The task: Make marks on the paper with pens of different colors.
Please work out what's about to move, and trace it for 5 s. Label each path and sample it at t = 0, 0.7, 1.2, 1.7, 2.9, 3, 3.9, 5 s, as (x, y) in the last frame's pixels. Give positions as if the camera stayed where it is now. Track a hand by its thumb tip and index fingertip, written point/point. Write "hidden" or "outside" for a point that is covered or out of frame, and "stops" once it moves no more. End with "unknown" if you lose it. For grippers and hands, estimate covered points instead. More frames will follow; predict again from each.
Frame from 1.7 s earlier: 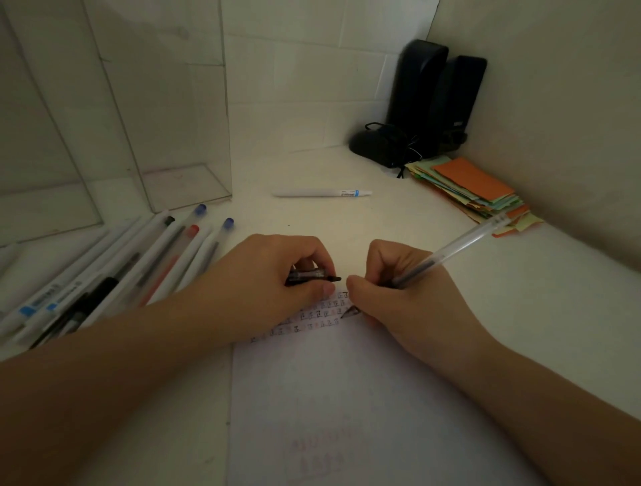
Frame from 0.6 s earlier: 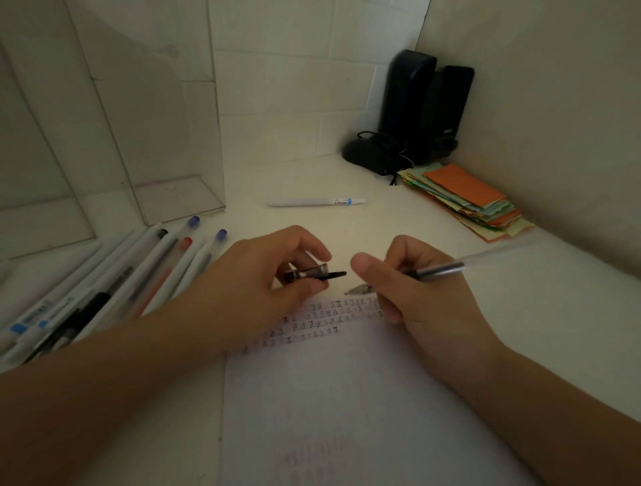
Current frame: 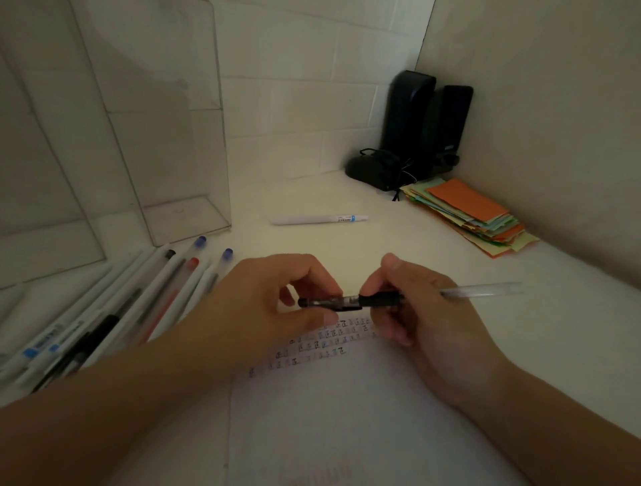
clear gel pen with black grip: (413, 297) (316, 268) (228, 292) stops
black pen cap: (327, 303) (263, 339) (218, 365) stops
white retractable pen with blue label: (320, 219) (320, 219) (320, 219) (331, 223) (357, 308) (360, 298) (441, 293) (435, 295)
left hand: (344, 315)/(348, 304) (311, 291)/(334, 281) (302, 251)/(293, 260) (307, 211)/(320, 205) (369, 319)/(360, 303) (360, 314)/(363, 299) (340, 330)/(350, 308) (340, 333)/(353, 312)
right hand: (382, 257)/(363, 302) (387, 254)/(385, 223) (371, 256)/(356, 244) (367, 261)/(352, 251) (361, 277)/(355, 238) (350, 290)/(332, 261) (360, 310)/(396, 323) (353, 314)/(385, 324)

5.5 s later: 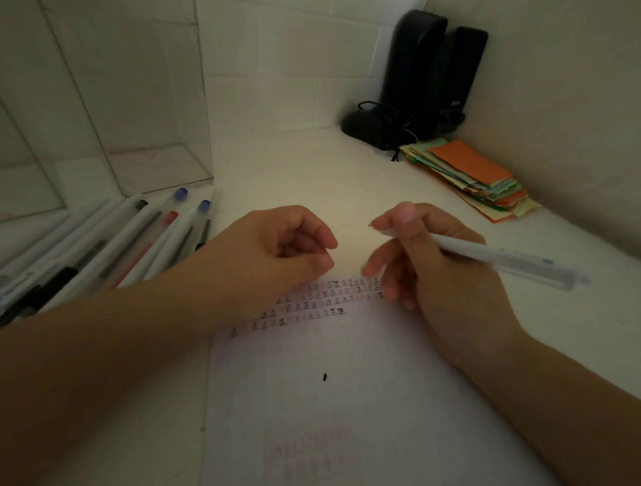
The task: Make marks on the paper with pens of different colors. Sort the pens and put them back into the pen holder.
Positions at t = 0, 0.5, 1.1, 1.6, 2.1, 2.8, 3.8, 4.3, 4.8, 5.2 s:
white retractable pen with blue label: (479, 253) (385, 290) (322, 240) (208, 275) (214, 230) (214, 230) hidden hidden hidden hidden
clear lidded pen holder: (22, 145) (22, 145) (22, 145) (22, 145) (22, 145) (22, 145) (22, 145) outside outside outside
bunch of white pens: (37, 265) (37, 265) (37, 265) (37, 265) (37, 265) (37, 265) (60, 276) (52, 342) stops
bunch of clear colored pens: (128, 251) (128, 251) (128, 251) (128, 251) (128, 251) (128, 251) (62, 350) (61, 366) stops
left hand: (336, 260)/(342, 247) (397, 382)/(428, 299) (350, 305)/(356, 239) (268, 235)/(219, 273) (287, 278)/(309, 280) (173, 300)/(185, 267) (49, 363)/(102, 332) outside outside outside
right hand: (391, 207)/(371, 228) (339, 267)/(365, 261) (362, 236)/(358, 181) (360, 235)/(355, 197) (372, 231)/(359, 212) (250, 243)/(251, 233) (17, 393)/(64, 276) outside unknown

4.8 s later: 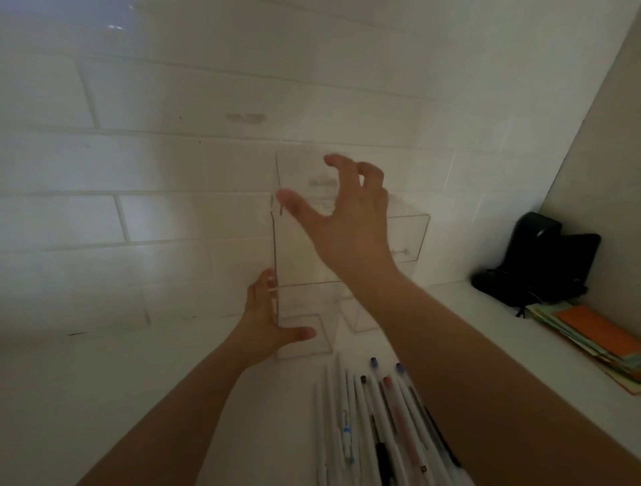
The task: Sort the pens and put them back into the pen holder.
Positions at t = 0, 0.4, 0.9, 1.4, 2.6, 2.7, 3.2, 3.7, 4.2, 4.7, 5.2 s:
clear lidded pen holder: (399, 263) (399, 263) (399, 263) (417, 287) (424, 298) stops
bunch of white pens: (322, 431) (322, 431) (322, 431) (322, 431) (322, 431) (322, 431) (304, 446) (313, 429) (303, 242) (308, 326) (308, 326)
bunch of white pens: (346, 416) (346, 416) (346, 416) (346, 416) (346, 416) (346, 416) (342, 424) (339, 417) (352, 238) (326, 325) (326, 325)
bunch of clear colored pens: (393, 426) (393, 426) (393, 426) (393, 426) (393, 426) (393, 426) (393, 426) (393, 426) (393, 426) (393, 426) (415, 451)
left hand: (314, 330)/(271, 265) (318, 340)/(271, 269) (353, 326)/(355, 303) (417, 328)/(363, 261) (401, 368)/(405, 306) (352, 379)/(377, 367) (296, 422)/(302, 432) (312, 419)/(305, 426) (312, 248)/(315, 241) (326, 284)/(323, 254) (371, 447)/(394, 455)
right hand: (280, 189)/(327, 150) (315, 154)/(356, 109) (348, 274)/(425, 221) (386, 293)/(478, 246) (471, 251)/(467, 217) (432, 356)/(408, 335) (358, 411)/(326, 396) (371, 439)/(347, 425) (345, 231)/(347, 230) (345, 264)/(343, 253) (404, 415)/(381, 414)

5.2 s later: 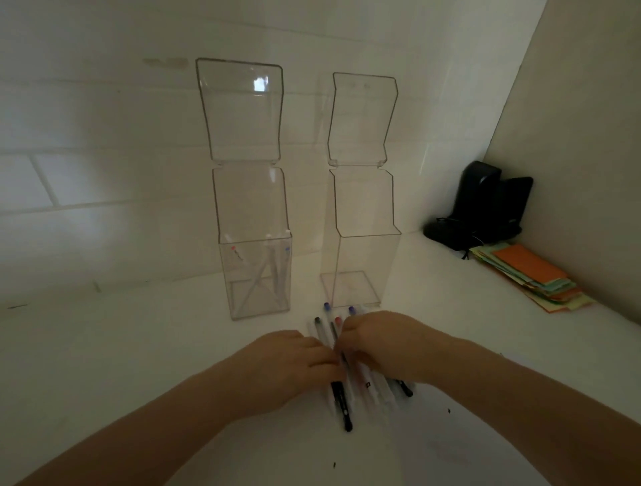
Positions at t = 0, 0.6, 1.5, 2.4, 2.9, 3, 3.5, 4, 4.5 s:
bunch of white pens: hidden hidden hidden (358, 381) (336, 333) (326, 292) (232, 185) hidden hidden
bunch of white pens: hidden hidden hidden (394, 382) (372, 396) (372, 388) (371, 332) (274, 227) (278, 242)
bunch of clear colored pens: (356, 373) (340, 370) (348, 374) (324, 369) stops
left hand: (316, 373)/(338, 378) (298, 369)/(313, 374) (303, 368)/(311, 373) (346, 368)/(345, 375) (323, 327)/(340, 321) (325, 292)/(335, 286) (241, 186)/(233, 180) (250, 236)/(242, 210) (274, 351)/(321, 341)
right hand: (349, 345)/(330, 348) (338, 353)/(317, 354) (346, 356)/(326, 358) (387, 378)/(375, 373) (375, 383)/(357, 380) (375, 383)/(353, 377) (353, 325)/(331, 320) (256, 208)/(269, 203) (401, 347)/(398, 330)

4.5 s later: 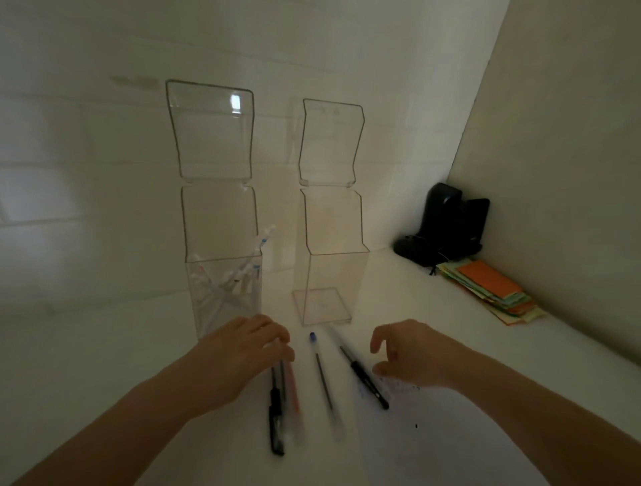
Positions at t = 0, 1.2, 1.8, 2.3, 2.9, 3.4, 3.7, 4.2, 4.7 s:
clear gel pen with black grip: (356, 366) (290, 370) (358, 310) (373, 287) (389, 178) (335, 265) stops
black pen cap: (380, 398) hidden (358, 282) (383, 256) (408, 144) (330, 220) (330, 220) (330, 220) hidden
clear lidded pen holder: (332, 256) (332, 256) (332, 256) (332, 256) (332, 256) (332, 256) (332, 256) (333, 244) (325, 241)
bunch of clear colored pens: (292, 391) (287, 368) (337, 328) (351, 291) (379, 169) (325, 278) stops
left hand: (242, 373)/(291, 360) (272, 361)/(309, 356) (357, 338)/(367, 344) (346, 341)/(365, 334) (312, 281)/(332, 277) (319, 249)/(298, 206) (305, 185)/(281, 171) (280, 157)/(283, 153) (313, 236)/(317, 205)
right hand: (370, 364)/(367, 347) (278, 227)/(271, 212) (307, 317)/(298, 314) (338, 274)/(321, 275) (362, 160)/(355, 156) (320, 224)/(323, 207) (355, 162)/(366, 154) (414, 152)/(375, 154) (390, 174)/(386, 165)

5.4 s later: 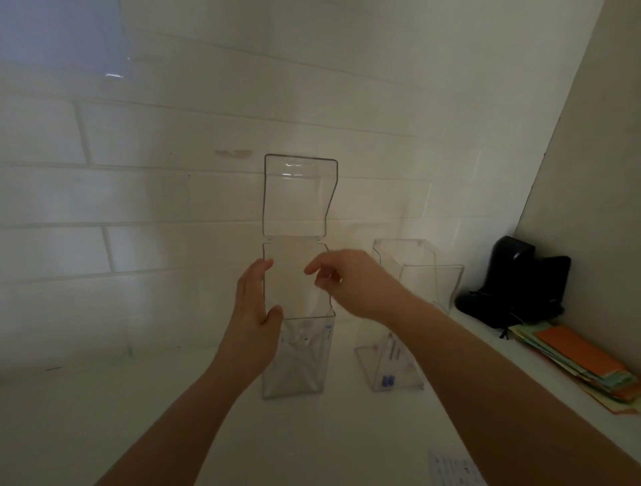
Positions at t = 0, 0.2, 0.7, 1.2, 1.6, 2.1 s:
clear gel pen with black grip: (416, 334) (416, 334) (416, 334) (416, 334) (374, 321) (355, 301)
clear lidded pen holder: (296, 318) (296, 318) (295, 317) (297, 321) (314, 316) (304, 303)
clear lidded pen holder: (413, 301) (413, 301) (413, 301) (413, 301) (386, 310) (367, 287)
bunch of white pens: (306, 346) (306, 346) (306, 346) (306, 349) (325, 343) (315, 318)
bunch of clear colored pens: (392, 356) (392, 356) (392, 356) (392, 356) (366, 334) (346, 316)
left hand: (275, 305)/(275, 257) (275, 307)/(268, 254) (245, 276)/(248, 251) (313, 324)/(269, 264) (330, 326)/(288, 267) (317, 312)/(275, 265)
right hand: (322, 268)/(303, 263) (342, 185)/(345, 160) (333, 272)/(325, 252) (427, 310)/(473, 271) (373, 331)/(394, 299) (349, 315)/(372, 281)

